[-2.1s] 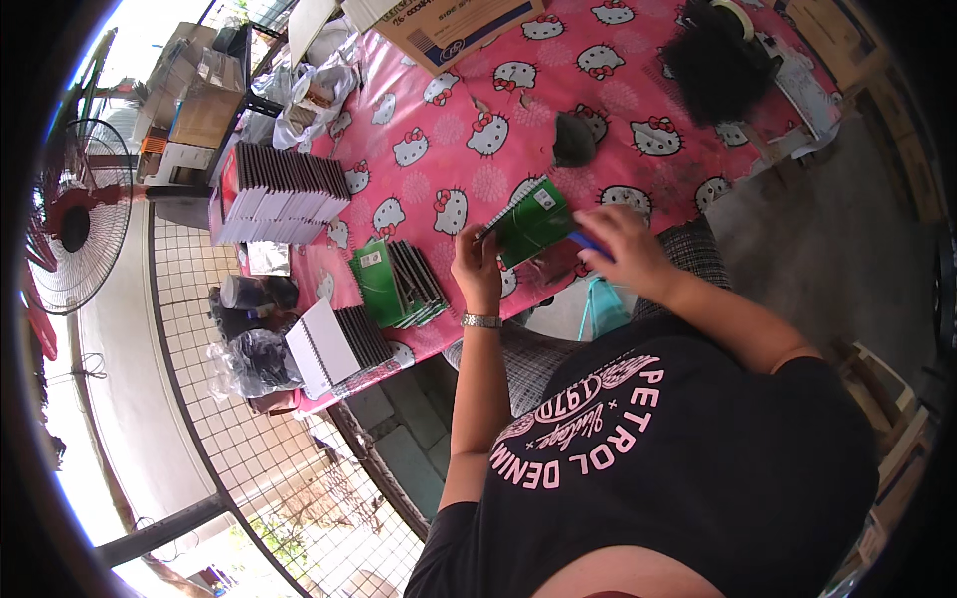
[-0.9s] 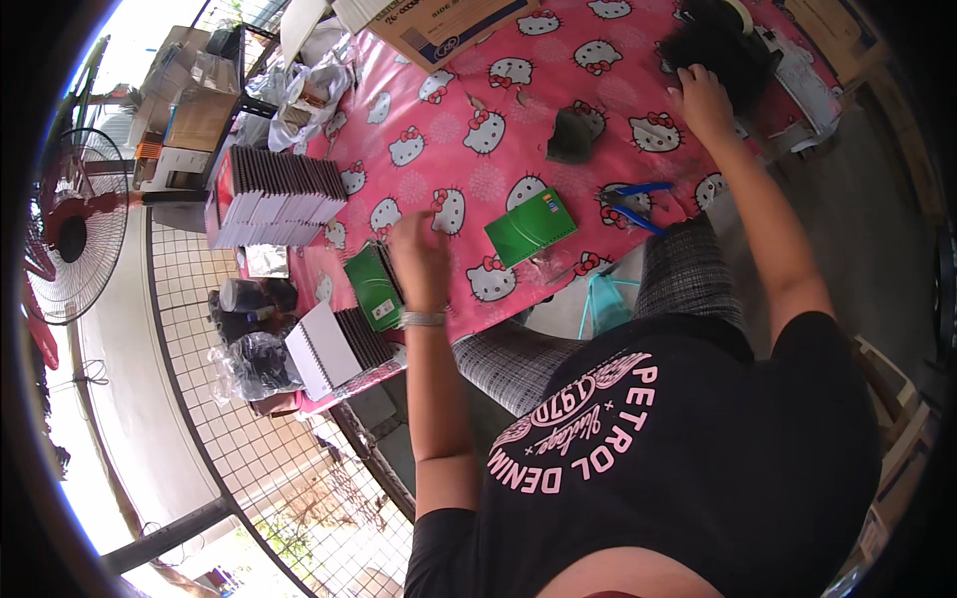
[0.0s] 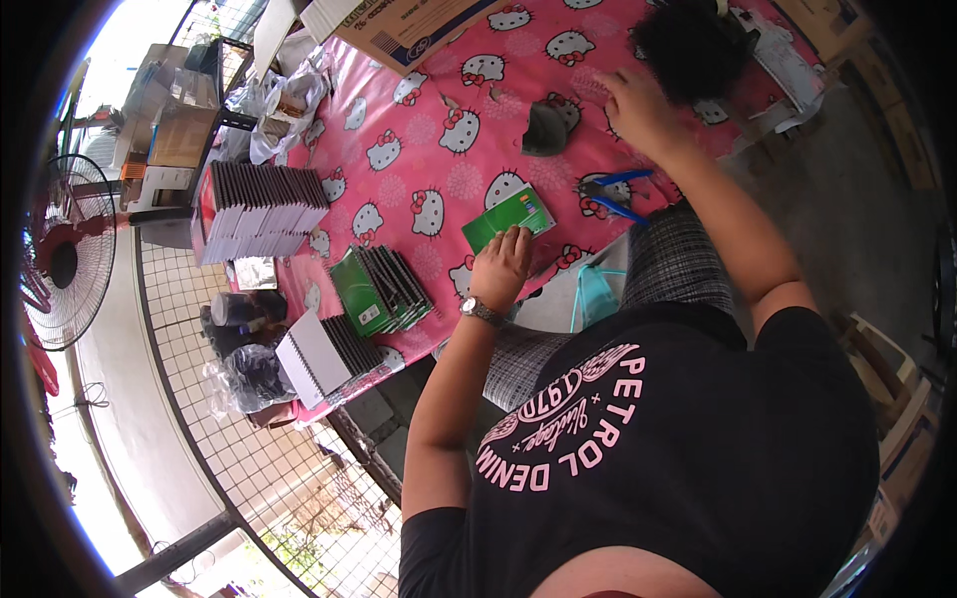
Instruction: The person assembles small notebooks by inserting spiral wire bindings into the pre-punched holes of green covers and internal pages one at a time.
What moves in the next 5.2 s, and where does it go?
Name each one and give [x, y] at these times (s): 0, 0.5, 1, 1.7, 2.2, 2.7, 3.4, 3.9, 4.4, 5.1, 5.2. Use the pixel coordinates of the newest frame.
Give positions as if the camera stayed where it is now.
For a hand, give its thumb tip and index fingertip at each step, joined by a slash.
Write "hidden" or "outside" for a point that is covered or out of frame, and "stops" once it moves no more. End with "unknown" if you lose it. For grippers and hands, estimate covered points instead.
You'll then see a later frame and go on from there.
green spiral notebook: [507, 220] [501, 210] [505, 209] [509, 210] [496, 223] [503, 228] [501, 230] [503, 223] [503, 206] [350, 285] [350, 285]
blue-handled pliers: [610, 191] [610, 191] [610, 191] [610, 191] [610, 191] [610, 191] [610, 191] [610, 191] [493, 254] [603, 178] [612, 185]
dark gray stone: [544, 130] [544, 130] [544, 130] [544, 130] [513, 204] [518, 186] [482, 205] [562, 120] stops
black spiral wire coil: hidden [527, 192] [524, 197] hidden hidden [506, 221] [503, 220] [491, 205] [494, 197] [330, 295] [330, 295]
left hand: [526, 247]/[525, 230] [498, 230]/[501, 212] [513, 216]/[502, 211] [522, 221]/[515, 205] [509, 227]/[493, 212] [493, 235]/[478, 219] [482, 233]/[469, 220] [464, 229]/[460, 219] [472, 239]/[466, 227] [345, 315]/[336, 312] [348, 321]/[336, 319]
right hand: [610, 94]/[600, 74] [544, 200]/[533, 191] [544, 202]/[528, 193] [534, 212]/[518, 189] [542, 206]/[516, 199] [524, 205]/[503, 197] [503, 215]/[482, 213] [595, 198]/[596, 155] [507, 260]/[493, 231] [607, 178]/[607, 161] [619, 139]/[620, 124]

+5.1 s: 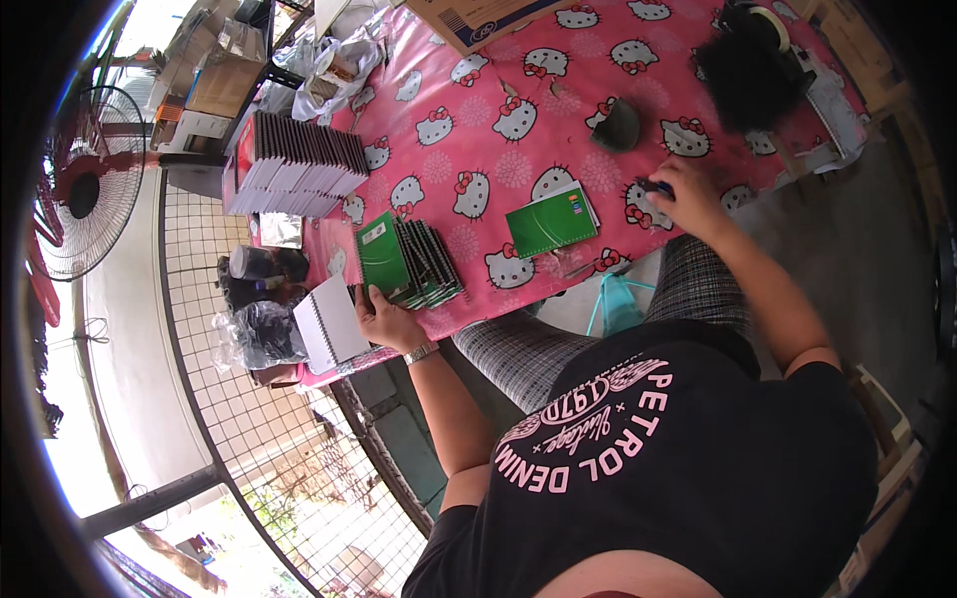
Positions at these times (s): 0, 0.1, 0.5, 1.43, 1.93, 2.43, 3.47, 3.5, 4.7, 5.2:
green spiral notebook: [552, 221] [552, 221] [552, 221] [547, 224] [528, 221] [527, 228] [529, 234] stops
dark gray stone: [616, 126] [616, 126] [616, 126] [616, 126] [616, 126] [616, 126] [599, 142] [581, 154] [513, 230] [515, 218]
black spiral wire coil: hidden hidden hidden [558, 218] [545, 211] [548, 220] [537, 233] [534, 236] [538, 236] [529, 238]
left hand: [370, 286]/[361, 281] [372, 293]/[359, 289] [547, 249]/[535, 216] [528, 247]/[529, 222] [535, 220]/[530, 206] [538, 233]/[530, 222] [543, 239]/[530, 226] [539, 241]/[526, 228] [515, 248]/[499, 235] [512, 245]/[496, 237]
right hand: [652, 190]/[654, 173] [668, 153]/[671, 139] [707, 92]/[713, 85] [543, 232]/[536, 220] [550, 221]/[549, 190] [567, 217]/[553, 208] [593, 164]/[588, 138] [581, 180]/[573, 156] [524, 236]/[511, 229] [527, 226]/[518, 214]

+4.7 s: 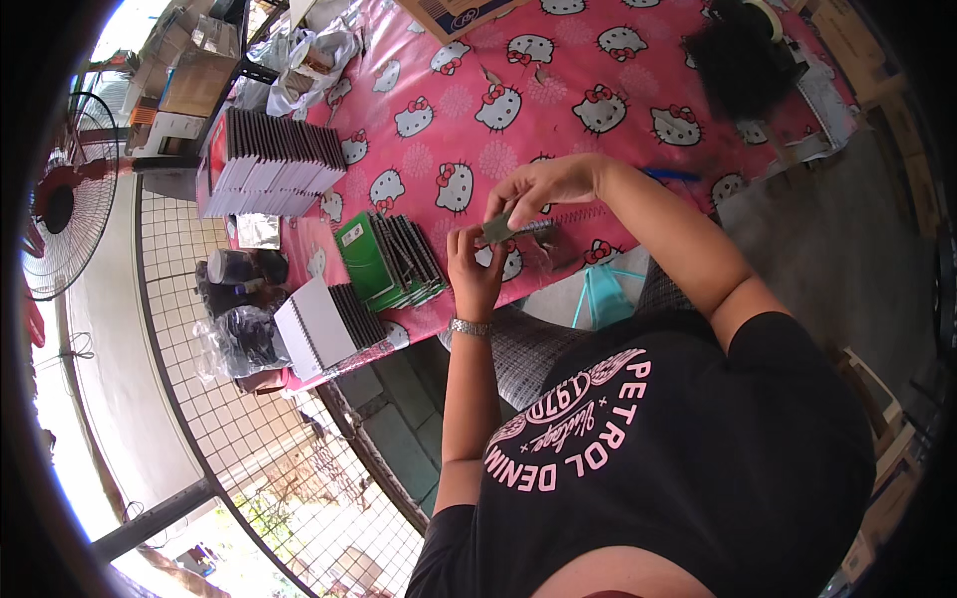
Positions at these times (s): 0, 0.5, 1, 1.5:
green spiral notebook: [517, 233] [515, 234] [507, 215] [508, 210]
blue-handled pliers: [664, 176] [664, 176] [648, 202] [500, 271]
dark gray stone: [499, 224] [500, 212] [624, 116] [624, 116]
black spiral wire coil: [523, 229] [515, 231] [503, 206] [497, 203]
left hand: [500, 243]/[483, 229] [497, 240]/[480, 232] [479, 238]/[472, 228] [477, 243]/[475, 231]
right hand: [511, 230]/[497, 223] [513, 219]/[503, 208] [645, 204]/[655, 156] [523, 277]/[500, 237]

